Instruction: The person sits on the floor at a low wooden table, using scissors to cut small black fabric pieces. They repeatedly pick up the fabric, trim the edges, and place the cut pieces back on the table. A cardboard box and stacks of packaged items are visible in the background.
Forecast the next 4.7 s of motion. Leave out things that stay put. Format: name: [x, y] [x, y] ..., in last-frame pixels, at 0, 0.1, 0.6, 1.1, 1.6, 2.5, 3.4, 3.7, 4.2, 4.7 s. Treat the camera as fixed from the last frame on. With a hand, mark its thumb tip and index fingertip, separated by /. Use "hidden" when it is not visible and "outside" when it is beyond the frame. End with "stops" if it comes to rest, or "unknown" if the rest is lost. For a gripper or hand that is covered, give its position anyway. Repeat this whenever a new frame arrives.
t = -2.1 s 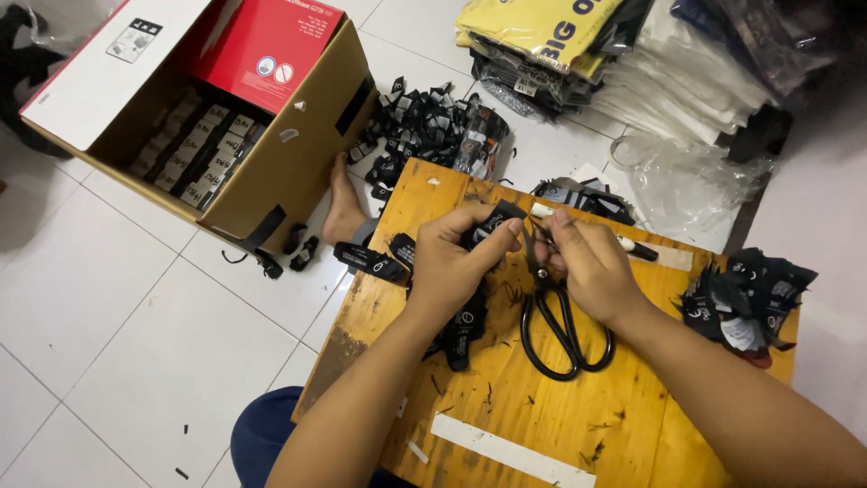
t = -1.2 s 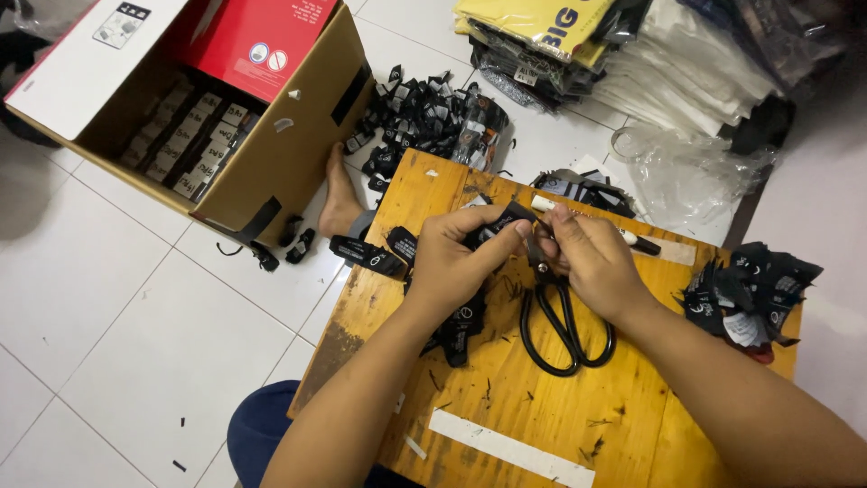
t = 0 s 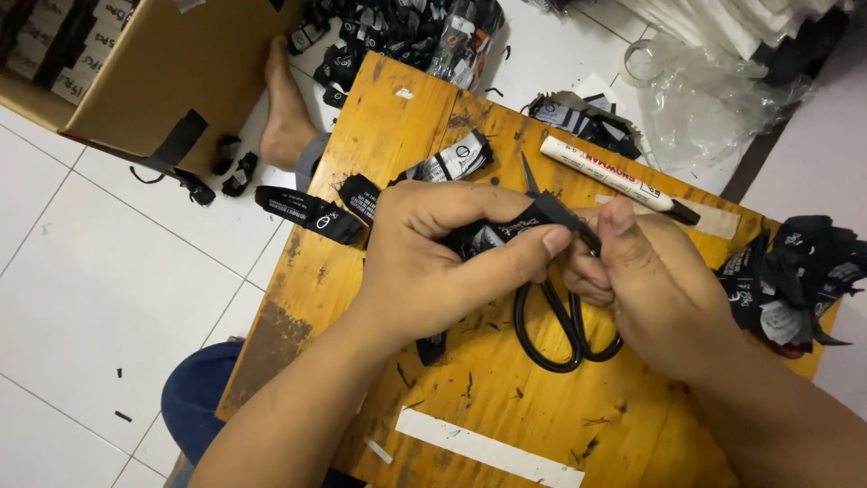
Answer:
bunch of black fabric labels: [512, 228] [513, 231] [514, 242] [514, 241] [529, 249] [521, 244] [523, 253] stops
small black thread snips: [587, 235] [587, 238] [587, 248] [590, 249] [593, 256] [597, 245] [590, 254] stops
left hand: [563, 241]/[570, 230] [561, 245]/[568, 234] [563, 258]/[566, 239] [560, 258]/[553, 263] [575, 266]/[569, 260] [563, 253]/[571, 255] [570, 256]/[571, 254] [568, 260]/[572, 250] [570, 258]/[568, 260] [571, 261]/[573, 255]

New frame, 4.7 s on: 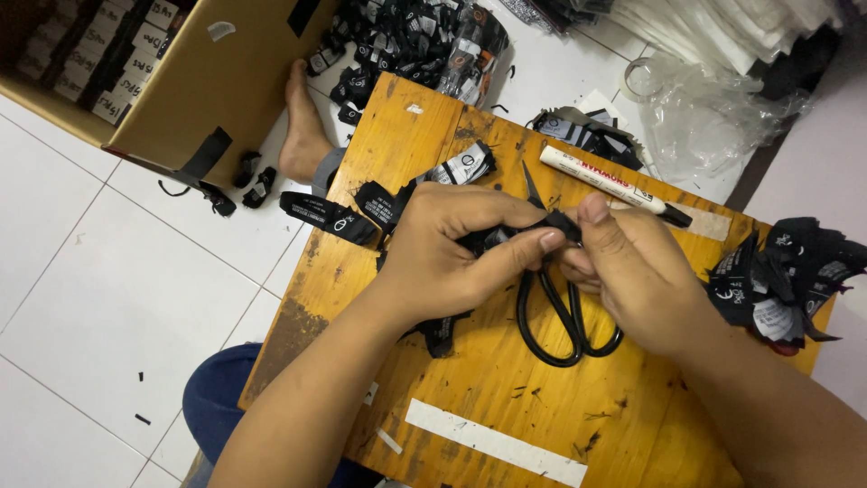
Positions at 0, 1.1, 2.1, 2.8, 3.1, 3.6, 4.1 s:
bunch of black fabric labels: [515, 233] [515, 225] [528, 205] [556, 212] [569, 207] [528, 213] [543, 225]
small black thread snips: [576, 239] [578, 234] [658, 198] [715, 198] [692, 213] [636, 242] [631, 235]
left hand: [559, 239]/[562, 234] [556, 227]/[559, 229] [538, 206]/[563, 214] [565, 225]/[604, 175] [556, 236]/[576, 117] [503, 178]/[557, 159] [535, 190]/[579, 172]
right hand: [587, 201]/[587, 276] [594, 196]/[555, 254] [703, 196]/[612, 214] [624, 191]/[632, 164] [580, 203]/[599, 186] [531, 246]/[550, 210] [572, 206]/[562, 213]

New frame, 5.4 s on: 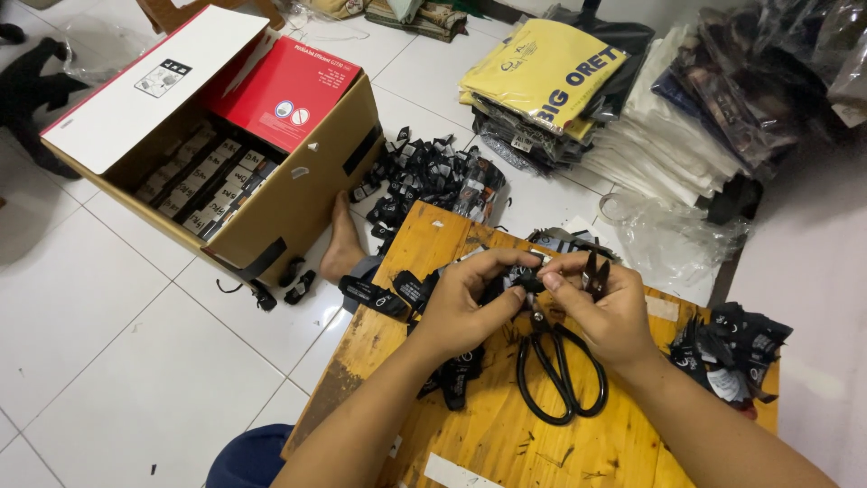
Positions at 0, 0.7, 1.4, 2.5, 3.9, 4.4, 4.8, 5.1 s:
bunch of black fabric labels: [516, 279] [513, 278] [514, 282] [511, 285] [505, 269] stops
small black thread snips: [595, 277] [583, 292] [591, 289] [587, 277] [598, 263] [550, 278] stops
left hand: [523, 289]/[538, 255] [515, 289]/[536, 251] [522, 288]/[534, 280] [530, 284]/[532, 286] [526, 267]/[530, 270] [523, 265]/[526, 263] [525, 265]/[529, 261] [525, 271]/[531, 264]
right hand: [550, 269]/[542, 267] [532, 297]/[532, 274] [537, 284]/[537, 277] [533, 279]/[538, 268] [556, 259]/[548, 257] [566, 251]/[529, 297] [561, 251]/[535, 297] [561, 252]/[535, 303]

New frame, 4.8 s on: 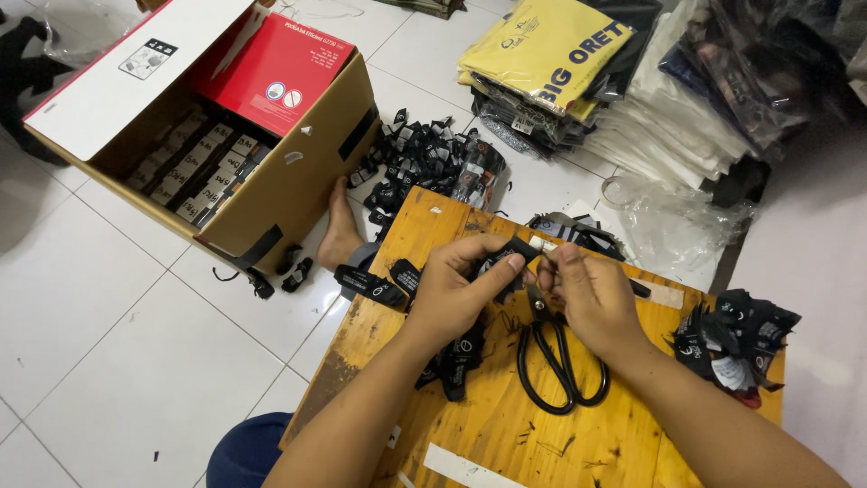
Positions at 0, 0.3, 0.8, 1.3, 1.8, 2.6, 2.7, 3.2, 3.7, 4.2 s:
left hand: [526, 255]/[531, 250] [527, 261]/[532, 254] [532, 263]/[538, 254] [530, 262]/[536, 253] [528, 260]/[536, 255] [534, 262]/[540, 261] [532, 263]/[538, 261] [524, 265]/[533, 264] [542, 269]/[547, 265] [533, 267]/[536, 265]
right hand: [564, 239]/[536, 287] [565, 241]/[536, 293] [561, 241]/[541, 300] stops

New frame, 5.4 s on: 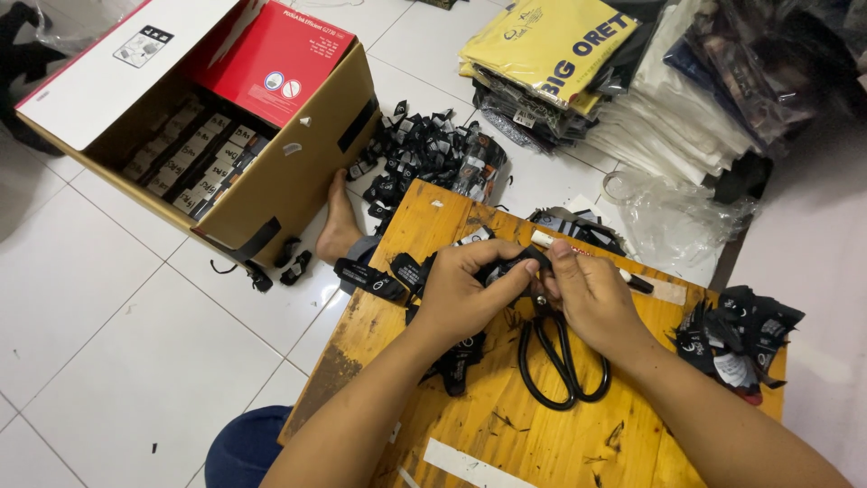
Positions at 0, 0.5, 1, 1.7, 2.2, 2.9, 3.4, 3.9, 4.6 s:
small black thread snips: [547, 270] [550, 270] [550, 272] [550, 272] [558, 259] [583, 246] [603, 259] [594, 281] [584, 289]
left hand: [541, 260]/[547, 261] [542, 261]/[548, 261] [547, 264]/[549, 265] [544, 266]/[547, 265] [534, 260]/[539, 262] [527, 261]/[535, 243] [513, 286]/[535, 236] [525, 246]/[540, 236] [515, 243]/[522, 234]
right hand: [562, 238]/[553, 305] [564, 236]/[549, 302] [562, 239]/[548, 301] [563, 241]/[550, 306] [578, 228]/[556, 294] [606, 239]/[551, 269] [545, 256]/[556, 243] [545, 276]/[546, 268] [523, 273]/[527, 266]

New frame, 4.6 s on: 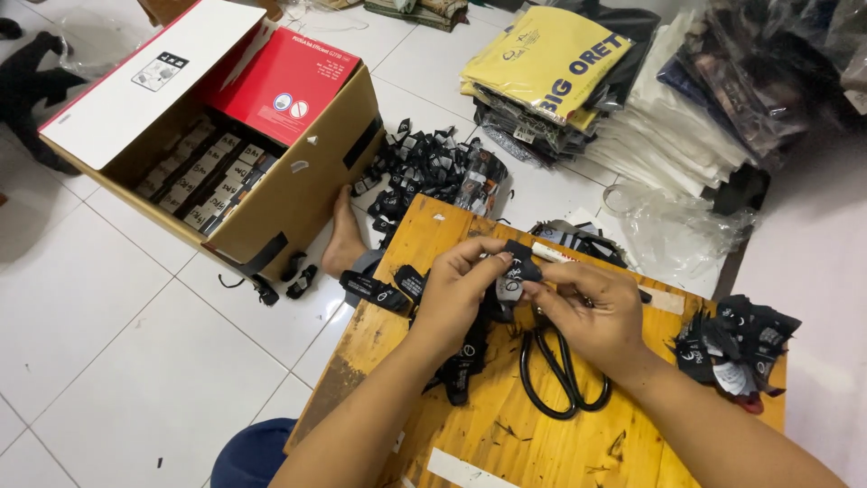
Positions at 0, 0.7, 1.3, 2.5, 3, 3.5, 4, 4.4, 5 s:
small black thread snips: [578, 297] [587, 290] [601, 279] [596, 282] [599, 270] [603, 255] [594, 251] [551, 275] [543, 282]
left hand: [512, 253]/[518, 245] [515, 255]/[538, 249] [516, 259]/[523, 256] [529, 275]/[540, 269] [525, 266]/[542, 266] [525, 274]/[539, 274] [521, 272]/[528, 289] [513, 256]/[525, 274] [523, 260]/[531, 274]
right hand: [521, 282]/[524, 275] [524, 283]/[535, 270] [537, 269]/[545, 261] [531, 278]/[540, 271] [551, 260]/[549, 256] [570, 263]/[560, 261] [608, 231]/[572, 245] [560, 251]/[536, 295] [552, 255]/[540, 305]

